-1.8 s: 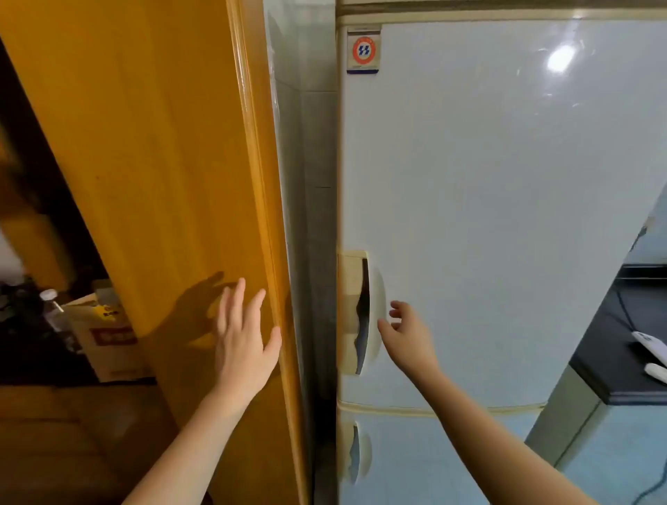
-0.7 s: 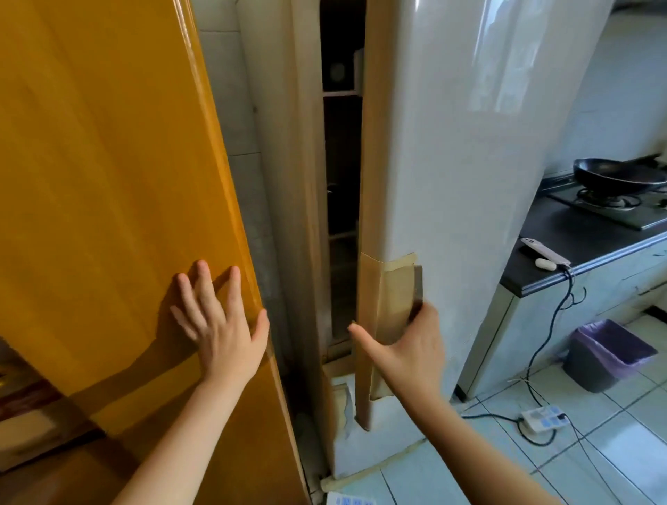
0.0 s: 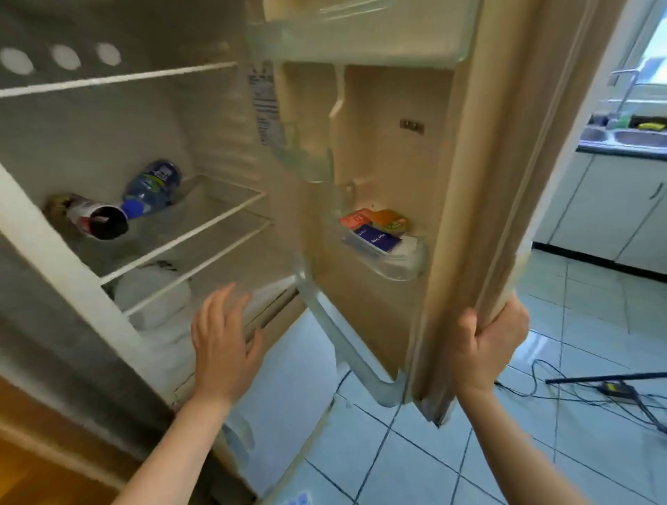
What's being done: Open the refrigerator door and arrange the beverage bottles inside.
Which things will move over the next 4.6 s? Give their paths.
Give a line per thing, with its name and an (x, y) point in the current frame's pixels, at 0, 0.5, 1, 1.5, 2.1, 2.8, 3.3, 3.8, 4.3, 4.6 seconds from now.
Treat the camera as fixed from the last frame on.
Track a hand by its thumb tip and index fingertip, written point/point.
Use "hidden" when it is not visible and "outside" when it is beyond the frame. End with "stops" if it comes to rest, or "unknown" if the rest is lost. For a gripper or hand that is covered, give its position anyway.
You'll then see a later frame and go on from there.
white upper refrigerator door: (401, 198) (427, 151) (418, 116) (413, 112) (367, 197) stops
dark tea bottle with black cap: (89, 217) (89, 217) (89, 217) (89, 217) (89, 217) (87, 205) (84, 212) (91, 199) (103, 189) (99, 184)
blue sports drink bottle: (152, 188) (152, 188) (152, 188) (152, 188) (152, 188) (152, 188) (147, 187) (157, 188) (183, 156) (183, 157)
left hand: (256, 329)/(247, 299) (352, 233)/(335, 206) (369, 178)/(349, 149) (304, 215)/(297, 194) (256, 241)/(247, 224) (131, 215)/(88, 210) (123, 231)/(79, 209) (110, 195)/(74, 184) (75, 132)/(52, 148) (121, 169)/(64, 158)
right hand: (473, 309)/(480, 310) (546, 231)/(550, 229) (480, 168)/(485, 150) (421, 162)/(437, 147) (400, 156)/(409, 136) (209, 195)/(202, 181) (158, 194)/(126, 173) (162, 196)/(136, 180) (163, 135)/(177, 128) (175, 163)/(179, 134)

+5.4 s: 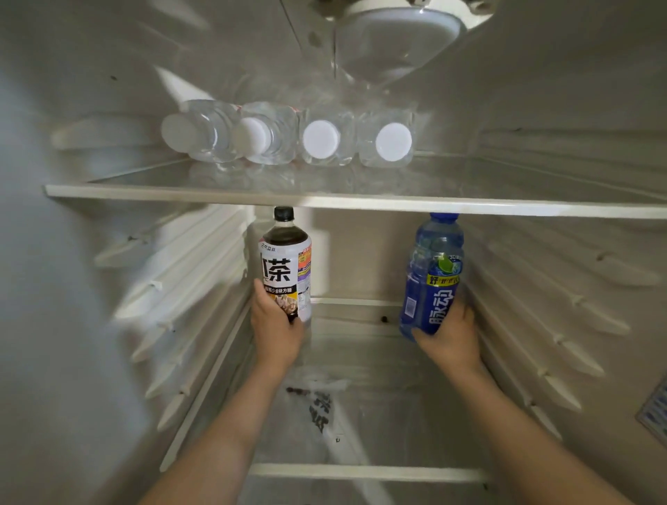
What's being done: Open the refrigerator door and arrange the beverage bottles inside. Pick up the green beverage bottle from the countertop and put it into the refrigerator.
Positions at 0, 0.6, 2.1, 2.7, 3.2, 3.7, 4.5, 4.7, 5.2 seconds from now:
dark tea bottle with black cap: (286, 271) (271, 262) hidden hidden hidden hidden hidden hidden hidden
left hand: (302, 314)/(264, 281) (286, 304)/(252, 270) unknown
right hand: (412, 330)/(444, 301) (417, 316)/(452, 300) unknown

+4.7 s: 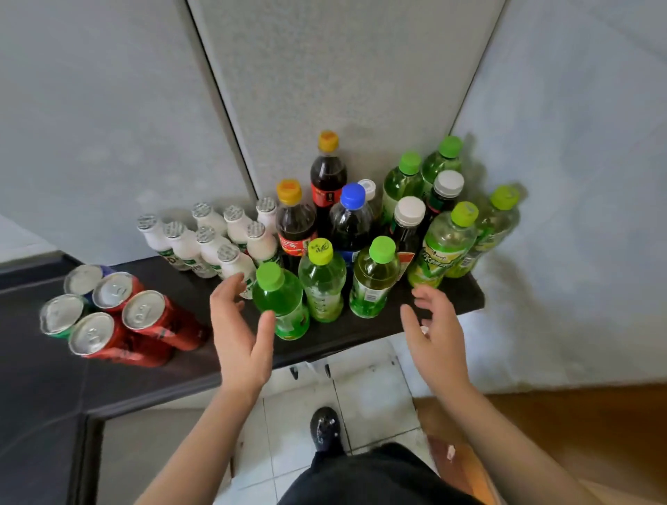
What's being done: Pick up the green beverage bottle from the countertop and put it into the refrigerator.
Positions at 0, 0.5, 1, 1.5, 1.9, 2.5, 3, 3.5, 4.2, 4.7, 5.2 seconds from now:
bright green bottle with green cap: (281, 302) (284, 302) (272, 364) outside outside hidden hidden hidden hidden hidden hidden
amber-green tea bottle with green cap: (374, 278) (374, 285) (379, 315) (294, 476) outside hidden hidden hidden hidden hidden hidden
left hand: (268, 304)/(243, 275) (285, 286)/(273, 269) (254, 350)/(243, 332) outside outside unknown
right hand: (403, 306)/(412, 284) (370, 271)/(385, 250) (386, 284)/(382, 277) (262, 460)/(261, 446) outside unknown

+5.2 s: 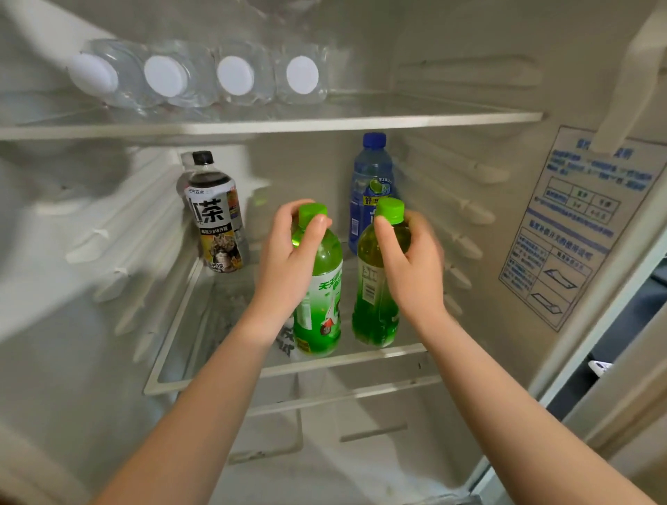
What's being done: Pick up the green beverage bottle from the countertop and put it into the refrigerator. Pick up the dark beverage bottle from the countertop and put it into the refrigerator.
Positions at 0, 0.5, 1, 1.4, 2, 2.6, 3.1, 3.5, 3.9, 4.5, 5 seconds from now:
bright green bottle with green cap: (318, 283) (317, 279) (328, 229) (328, 224) (330, 224) hidden hidden hidden hidden hidden hidden
amber-green tea bottle with green cap: (380, 276) (379, 271) (378, 227) (376, 222) (375, 221) hidden hidden hidden hidden hidden hidden
left hand: (324, 216)/(322, 204) (334, 325)/(309, 274) (340, 270)/(318, 237) (341, 265)/(317, 236) (307, 281)/(303, 252) outside outside unknown
right hand: (379, 217)/(380, 218) (362, 307)/(388, 255) (362, 256)/(391, 226) (361, 250)/(388, 224) (366, 265)/(395, 235) outside unknown

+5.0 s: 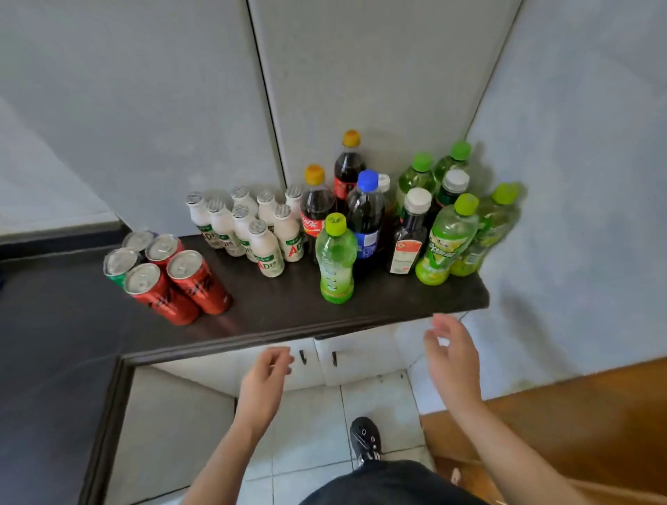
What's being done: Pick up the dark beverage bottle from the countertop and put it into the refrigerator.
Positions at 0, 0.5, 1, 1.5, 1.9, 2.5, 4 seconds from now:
green tea bottle with pale label and lime cap: (336, 260) (334, 262) (333, 265) (280, 327) outside hidden hidden
green bottle with yellow lemon label: (446, 242) (441, 248) (434, 267) (368, 281) (251, 392) outside hidden
left hand: (286, 355)/(292, 353) (341, 237)/(324, 215) (340, 239)/(334, 228) (235, 291)/(241, 279) outside unknown
right hand: (429, 330)/(430, 314) (448, 220)/(477, 199) (432, 238)/(444, 227) (373, 235)/(370, 224) (202, 384)/(196, 373) unknown

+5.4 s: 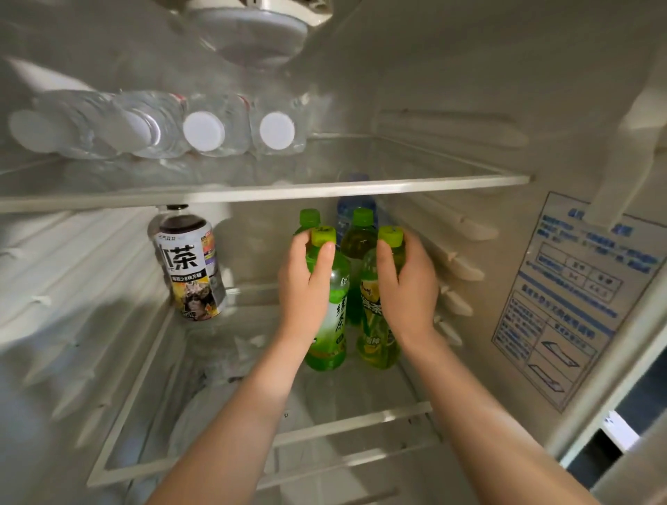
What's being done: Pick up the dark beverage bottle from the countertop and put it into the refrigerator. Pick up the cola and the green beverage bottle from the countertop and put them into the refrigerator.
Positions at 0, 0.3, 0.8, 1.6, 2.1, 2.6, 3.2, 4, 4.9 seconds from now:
green tea bottle with pale label and lime cap: (327, 302) (329, 306) (344, 337) hidden hidden hidden hidden hidden hidden
green bottle with yellow lemon label: (381, 300) (383, 302) (402, 334) hidden hidden hidden hidden hidden hidden
left hand: (327, 243)/(320, 231) (323, 251)/(305, 233) (413, 489)/(422, 473) unknown
right hand: (385, 240)/(381, 237) (387, 262)/(407, 235) outside unknown

